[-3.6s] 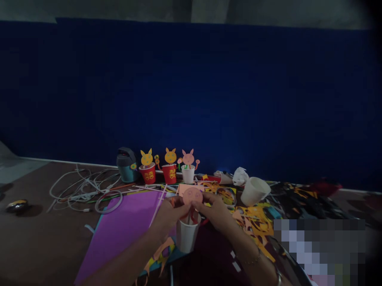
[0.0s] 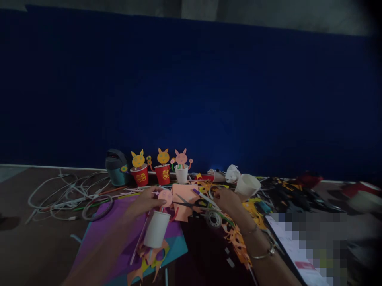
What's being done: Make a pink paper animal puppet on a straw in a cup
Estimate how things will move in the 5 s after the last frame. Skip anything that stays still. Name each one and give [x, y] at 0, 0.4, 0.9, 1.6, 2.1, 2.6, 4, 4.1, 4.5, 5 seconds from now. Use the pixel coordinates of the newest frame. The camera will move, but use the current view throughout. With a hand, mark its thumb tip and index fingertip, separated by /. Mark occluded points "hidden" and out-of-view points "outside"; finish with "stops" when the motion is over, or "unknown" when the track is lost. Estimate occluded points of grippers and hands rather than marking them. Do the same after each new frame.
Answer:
white paper cup with straws: hidden [157, 231] [157, 231] [157, 231] [157, 231] [157, 231] [157, 231] [157, 231] [150, 231] [138, 223]
round pink paper face: hidden [165, 198] [165, 198] [165, 198] [165, 198] [165, 198] [165, 198] [165, 198] [162, 196] [147, 193]
thin white tape roll: [215, 194] [202, 185] [188, 192] [188, 193] [188, 194] [188, 194] hidden hidden [206, 195] [206, 195]
right hand: [218, 196]/[217, 200] [205, 188]/[202, 188] [188, 202]/[183, 195] [186, 205]/[180, 203] [186, 206]/[181, 212] [186, 207]/[180, 214] [188, 203]/[186, 206] [190, 201]/[187, 203] [182, 208]/[179, 205] [172, 220]/[165, 210]

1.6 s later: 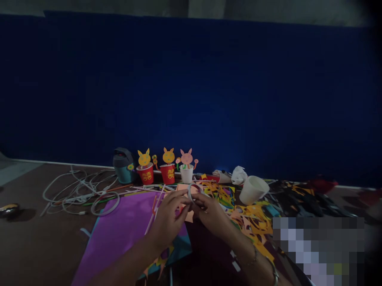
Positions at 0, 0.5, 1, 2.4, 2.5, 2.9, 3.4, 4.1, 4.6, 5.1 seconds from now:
white paper cup with straws: [163, 229] [163, 229] [163, 229] [163, 229] [163, 229] [156, 228] [144, 220] [153, 225] [144, 230] [142, 232]
round pink paper face: [170, 197] [170, 197] [170, 197] [170, 197] [170, 197] [167, 195] [153, 191] [156, 194] [158, 196] [155, 197]
thin white tape roll: [193, 193] [193, 193] [193, 194] hidden hidden [211, 196] stops
left hand: [187, 205]/[191, 202] [185, 202]/[188, 204] [185, 204]/[188, 206] [182, 201]/[186, 198] [177, 200]/[181, 188] [162, 218]/[170, 212] [150, 208]/[155, 204] [170, 205]/[172, 202] [152, 215]/[157, 212] [147, 216]/[151, 214]
right hand: [191, 204]/[185, 202] [191, 206]/[186, 211] [191, 207]/[185, 213] [194, 203]/[192, 206] [196, 201]/[193, 203] [188, 208]/[184, 205] [176, 220]/[170, 209] [185, 198]/[184, 200] [179, 210]/[173, 201] [173, 211]/[165, 201]

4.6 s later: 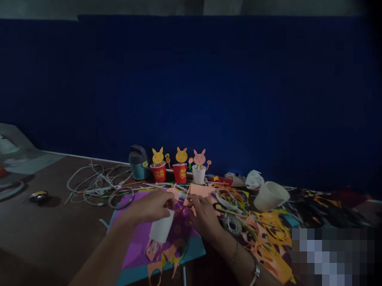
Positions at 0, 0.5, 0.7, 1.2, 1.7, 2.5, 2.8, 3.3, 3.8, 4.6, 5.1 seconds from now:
white paper cup with straws: [161, 226] [159, 228] [160, 227] [169, 229] stops
small pink paper ear: hidden hidden hidden [186, 196] [184, 190] [184, 190] [185, 190] [185, 190] [187, 191] [188, 188] [189, 188]
left hand: [167, 212]/[172, 210] [162, 213]/[166, 212] [162, 213]/[166, 211] [186, 195]/[185, 196] [186, 187]/[183, 193] stops
right hand: [192, 209]/[186, 200] [186, 210]/[178, 199] [187, 205]/[182, 197] [190, 195]/[198, 186] [189, 193]/[189, 199] [193, 194]/[190, 199] [191, 194]/[190, 200] [191, 194]/[190, 199] [193, 193]/[193, 195] stops

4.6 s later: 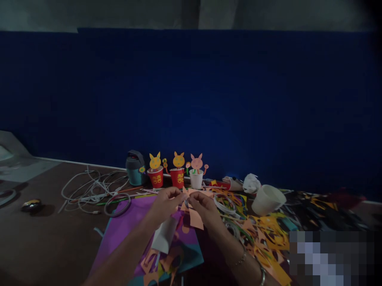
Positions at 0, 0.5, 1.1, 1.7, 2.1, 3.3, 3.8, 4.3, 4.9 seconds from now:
small pink paper ear: [185, 194] [185, 193] [187, 195] [186, 194] [188, 197] [188, 195] [190, 199] stops
left hand: [188, 193]/[183, 202] [185, 193]/[184, 200] [188, 196]/[185, 205] [186, 195]/[186, 202] [187, 197]/[187, 203] stops
right hand: [190, 197]/[190, 203] [192, 197]/[191, 203] [191, 199]/[191, 207] [193, 199]/[191, 205] [192, 199]/[190, 206] [195, 199]/[192, 206] [195, 201]/[195, 210] stops

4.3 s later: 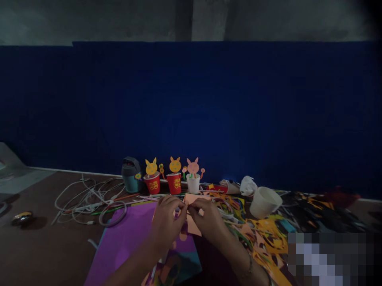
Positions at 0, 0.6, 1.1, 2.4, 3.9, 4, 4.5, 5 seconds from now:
small pink paper ear: [187, 206] [186, 204] [187, 204] [181, 197] [195, 204] [194, 205] [186, 207] [185, 203]
left hand: [186, 204]/[185, 213] [185, 204]/[185, 210] [185, 205]/[185, 212] [183, 200]/[183, 205] [191, 206]/[190, 198] [191, 208]/[191, 202] [191, 205]/[186, 207] [188, 203]/[186, 207]
right hand: [191, 207]/[190, 216] [193, 206]/[191, 214] [191, 207]/[190, 214] [195, 216]/[190, 217] [201, 202]/[195, 194] [200, 205]/[192, 196] [221, 204]/[225, 211] [218, 208]/[217, 210]

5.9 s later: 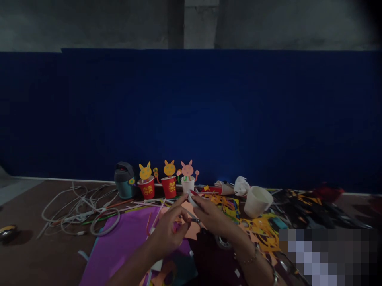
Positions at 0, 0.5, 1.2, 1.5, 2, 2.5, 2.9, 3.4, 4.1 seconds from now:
thin white tape roll: [195, 202] [198, 200] [196, 201] [193, 202] [190, 204] [189, 205] [188, 205] [184, 209] hidden
left hand: [189, 221]/[189, 224] [188, 226]/[191, 227] [186, 223]/[190, 224] [185, 221]/[189, 223] [181, 208]/[181, 212] [181, 209]/[180, 212] [180, 210]/[180, 210] [179, 220]/[182, 219] [181, 205]/[179, 205]
right hand: [195, 207]/[189, 208] [195, 207]/[192, 210] [193, 209]/[189, 213] [192, 210]/[188, 213] [189, 212]/[184, 216] [188, 209]/[184, 217] [188, 212]/[185, 220] [186, 214]/[189, 228] [190, 204]/[188, 206]

